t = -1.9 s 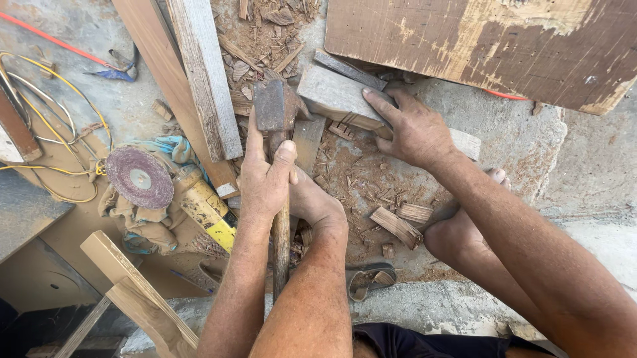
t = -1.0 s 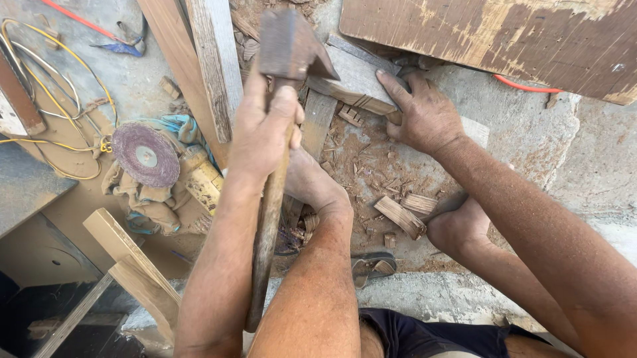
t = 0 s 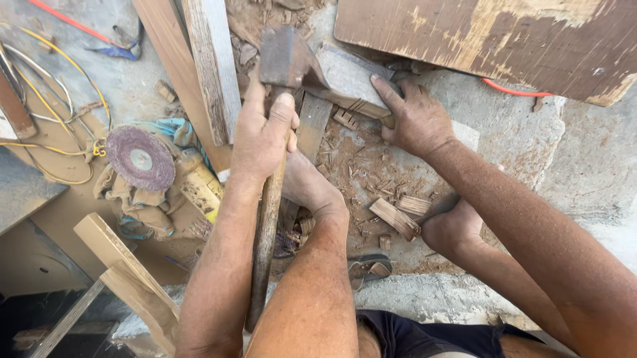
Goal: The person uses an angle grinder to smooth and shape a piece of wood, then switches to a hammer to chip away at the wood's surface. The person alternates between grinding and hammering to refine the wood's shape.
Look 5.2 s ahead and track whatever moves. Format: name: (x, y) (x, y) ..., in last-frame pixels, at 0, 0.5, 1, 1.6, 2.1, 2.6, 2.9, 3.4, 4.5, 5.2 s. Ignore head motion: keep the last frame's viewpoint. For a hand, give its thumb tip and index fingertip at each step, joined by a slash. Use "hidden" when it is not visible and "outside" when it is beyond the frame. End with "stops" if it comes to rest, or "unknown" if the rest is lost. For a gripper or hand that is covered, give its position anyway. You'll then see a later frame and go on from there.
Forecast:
wooden-handled adze hammer: (285, 63) (340, 76) (344, 84) (311, 86) (366, 95) (313, 73) (322, 77) (299, 65) (340, 114) (309, 80)
curved grey wood piece: (370, 89) (375, 99) (380, 99) (367, 101) (375, 102) (367, 101) (360, 98) (365, 98) (371, 96) (372, 97)
left hand: (288, 98)/(258, 50) (330, 109)/(309, 43) (339, 115)/(328, 46) (310, 124)/(291, 59) (336, 145)/(325, 75) (302, 134)/(269, 69) (331, 103)/(316, 25) (291, 114)/(260, 46) (333, 153)/(312, 78) (317, 106)/(296, 36)

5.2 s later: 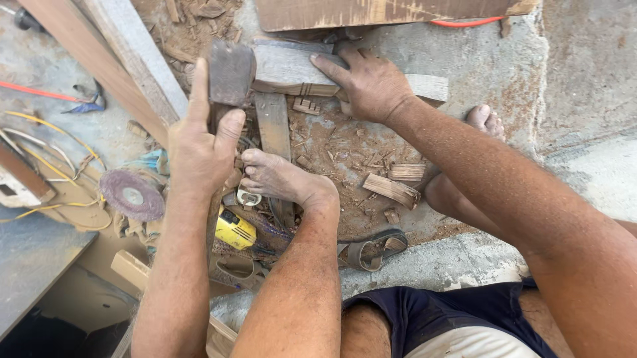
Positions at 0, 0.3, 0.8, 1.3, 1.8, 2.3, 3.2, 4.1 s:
wooden-handled adze hammer: (231, 77) (250, 77) (162, 71) (148, 56) (128, 51) (118, 59) (109, 52) (126, 50)
left hand: (248, 100)/(203, 39) (251, 109)/(212, 51) (166, 106)/(167, 83) (160, 96)/(157, 70) (147, 94)/(149, 72) (141, 90)/(141, 66) (137, 91)/(139, 71) (162, 101)/(155, 68)

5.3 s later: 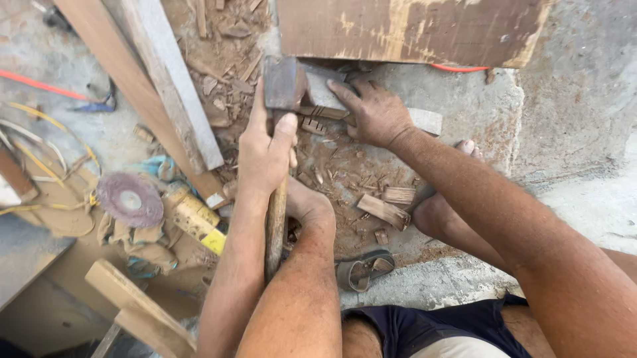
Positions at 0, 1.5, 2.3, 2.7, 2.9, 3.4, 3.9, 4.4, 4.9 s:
wooden-handled adze hammer: (285, 87) (276, 99) (270, 97) (222, 122) (234, 108) (224, 108) (190, 65) (223, 61) (240, 84)
curved grey wood piece: (336, 97) (340, 101) (341, 101) (336, 107) (336, 107) (336, 115) (333, 101) (341, 100) (338, 110)
left hand: (291, 109)/(260, 69) (290, 138)/(250, 87) (275, 126)/(242, 76) (237, 156)/(202, 114) (247, 140)/(206, 92) (240, 135)/(208, 92) (207, 106)/(186, 64) (237, 117)/(194, 63) (253, 130)/(210, 74)
right hand: (349, 125)/(331, 80) (349, 127)/(331, 80) (342, 126)/(327, 86) (344, 134)/(335, 91) (350, 134)/(334, 92) (349, 140)/(332, 96) (351, 131)/(335, 89) stops

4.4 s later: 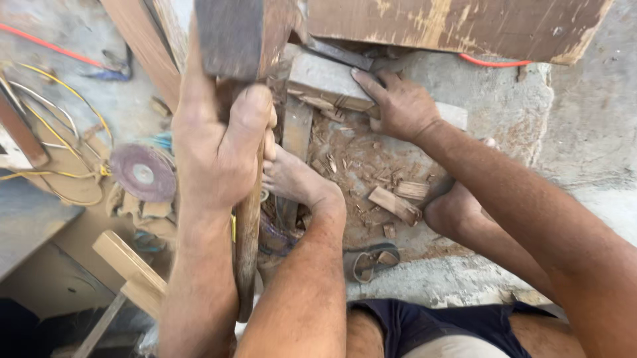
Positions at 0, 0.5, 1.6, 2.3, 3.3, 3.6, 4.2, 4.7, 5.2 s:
wooden-handled adze hammer: (241, 42) (257, 68) (314, 96) (313, 124) (325, 124) (315, 120) (319, 111) (312, 98) (306, 97)
curved grey wood piece: (356, 89) (352, 100) (352, 96) (351, 96) (348, 98) (348, 101) (350, 98) (351, 97) (355, 95)
left hand: (253, 104)/(209, 42) (268, 118)/(225, 56) (327, 122)/(287, 67) (318, 164)/(276, 108) (330, 159)/(297, 104) (325, 153)/(287, 97) (319, 146)/(288, 90) (320, 131)/(288, 74) (313, 120)/(282, 64)
right hand: (364, 124)/(353, 76) (362, 125)/(355, 77) (360, 128)/(347, 77) (358, 127)/(346, 78) (359, 131)/(343, 81) (353, 132)/(347, 78) (352, 135)/(346, 79) (357, 133)/(347, 78) (363, 127)/(351, 80)

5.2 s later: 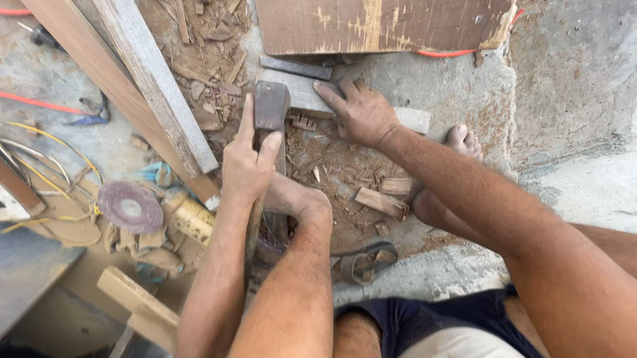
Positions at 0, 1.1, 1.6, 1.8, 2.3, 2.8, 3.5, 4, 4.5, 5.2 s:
wooden-handled adze hammer: (271, 107) (239, 145) (240, 147) (245, 146) (248, 148) stops
curved grey wood piece: (324, 101) (351, 141) (349, 140) (348, 143) (344, 137) (341, 142) (336, 145) (332, 146) (327, 149) (324, 152)
left hand: (280, 129)/(243, 80) (252, 165)/(225, 139) (253, 166)/(226, 140) (258, 165)/(228, 141) (261, 168)/(230, 144) (260, 169)/(231, 147) (263, 170)/(234, 149) (259, 168)/(230, 147) (261, 167)/(230, 147) (265, 170)/(232, 147)
right hand: (337, 131)/(318, 88) (367, 151)/(338, 135) (360, 156)/(341, 125) (355, 163)/(339, 128) (341, 160)/(339, 116) (340, 147)/(331, 126) (335, 148)/(322, 127) (332, 155)/(320, 126) (329, 159)/(313, 131) (325, 164)/(313, 135)

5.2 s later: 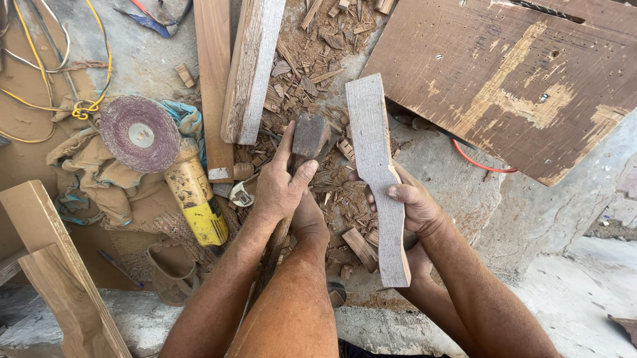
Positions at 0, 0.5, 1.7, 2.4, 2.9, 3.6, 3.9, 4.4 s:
wooden-handled adze hammer: (311, 137) (308, 137) (322, 115) (367, 120) (381, 132) (370, 110) (366, 124) (376, 124)
curved grey wood piece: (380, 178) (374, 152) (343, 127) (346, 126) (342, 132) (344, 120) stops
left hand: (315, 163)/(289, 124) (312, 163)/(286, 127) (324, 139)/(302, 93) (357, 151)/(342, 94) (371, 156)/(367, 102) (367, 137)/(350, 86) (364, 143)/(358, 93) (370, 147)/(369, 96)
right hand: (391, 192)/(365, 157) (365, 176)/(391, 124) (355, 163)/(358, 114) (351, 160)/(357, 110) (354, 154)/(356, 108) (356, 143)/(356, 106) (351, 144)/(356, 105) (346, 142)/(357, 109)

